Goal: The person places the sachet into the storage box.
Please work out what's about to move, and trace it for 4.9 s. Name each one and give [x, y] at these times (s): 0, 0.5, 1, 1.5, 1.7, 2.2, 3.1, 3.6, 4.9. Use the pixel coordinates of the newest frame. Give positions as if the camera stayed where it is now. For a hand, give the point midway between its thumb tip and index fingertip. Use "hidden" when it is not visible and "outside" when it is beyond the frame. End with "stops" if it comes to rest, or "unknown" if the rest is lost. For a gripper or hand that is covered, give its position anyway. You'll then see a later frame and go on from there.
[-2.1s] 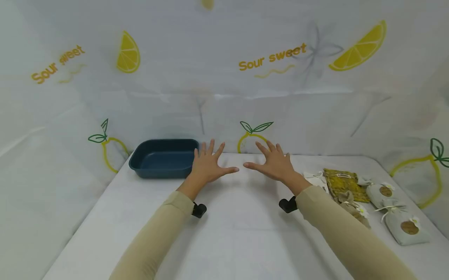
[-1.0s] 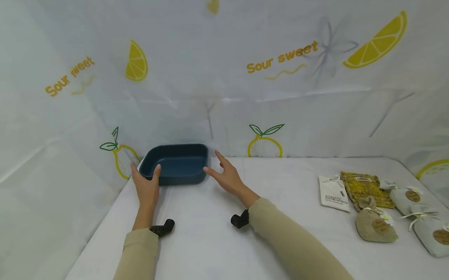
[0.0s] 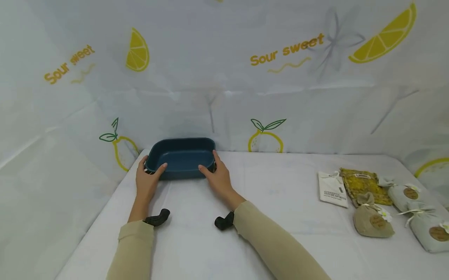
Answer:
dark blue storage box: [181, 159] [197, 161] [206, 161] [223, 163] [229, 163] [245, 164] [267, 163] stops
flat white printed sachet: [333, 189] [333, 189] [333, 189] [333, 189] [333, 189] [333, 189] [333, 189] [333, 189] [323, 181]
left hand: [159, 160] [176, 161] [186, 161] [203, 163] [208, 163] [226, 161] [244, 161] unknown
right hand: [211, 158] [228, 161] [238, 161] [256, 163] [262, 163] [280, 164] [305, 165] [319, 162] [324, 174]

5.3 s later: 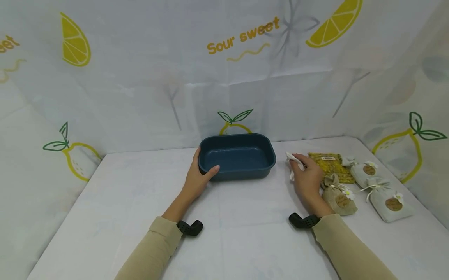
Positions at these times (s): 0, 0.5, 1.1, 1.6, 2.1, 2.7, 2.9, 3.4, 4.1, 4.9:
flat white printed sachet: [293, 164] [283, 149] [257, 141] [254, 147] [248, 157] [242, 159] stops
right hand: [298, 157] [288, 141] [262, 133] [257, 140] [251, 151] [251, 145] [256, 142] [296, 164] [325, 191] [333, 194]

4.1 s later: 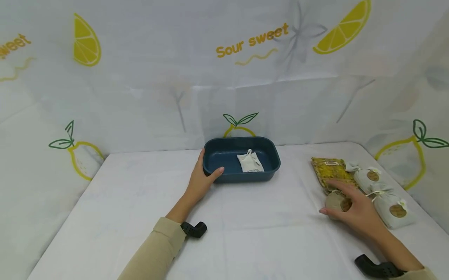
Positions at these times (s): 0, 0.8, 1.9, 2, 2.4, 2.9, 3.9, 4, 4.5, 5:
brown burlap sachet: [339, 202] [343, 201] [276, 152] [272, 146] [269, 144] [260, 152] [262, 160] stops
right hand: [329, 196] [337, 199] [273, 152] [269, 146] [265, 142] [256, 152] [261, 151] [267, 148] [302, 154] [320, 155]

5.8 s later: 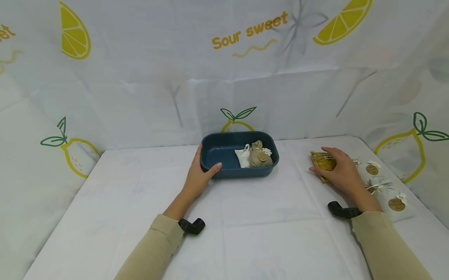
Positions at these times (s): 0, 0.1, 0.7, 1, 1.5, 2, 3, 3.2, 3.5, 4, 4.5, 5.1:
yellow patterned sachet: [328, 166] [327, 166] [318, 165] [317, 166] [315, 166] [316, 166] [319, 164] [317, 160] [297, 150] [261, 134] [247, 137] [235, 155]
right hand: [323, 159] [323, 160] [316, 157] [316, 159] [313, 162] [314, 164] [315, 157] [313, 152] [296, 143] [258, 127] [243, 133] [231, 150]

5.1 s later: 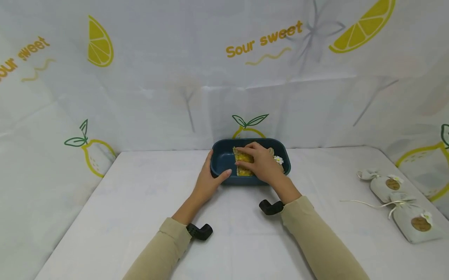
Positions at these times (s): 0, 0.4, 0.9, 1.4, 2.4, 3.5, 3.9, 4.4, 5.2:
pale sachet with round tag: [388, 187] [388, 187] [388, 187] [388, 187] hidden [350, 175] [333, 178] [327, 179] [326, 180]
right hand: [242, 156] [244, 157] [262, 147] [311, 153] [370, 158] [351, 167] [334, 169] [320, 174] [323, 178]

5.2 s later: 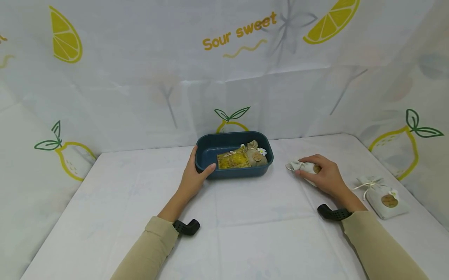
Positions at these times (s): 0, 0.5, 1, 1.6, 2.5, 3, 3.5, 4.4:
pale sachet with round tag: [307, 169] [306, 165] [296, 156] [264, 142] [231, 148] [237, 148] stops
right hand: [304, 167] [304, 162] [293, 156] [263, 143] [229, 150] [234, 146] [278, 149] [363, 174]

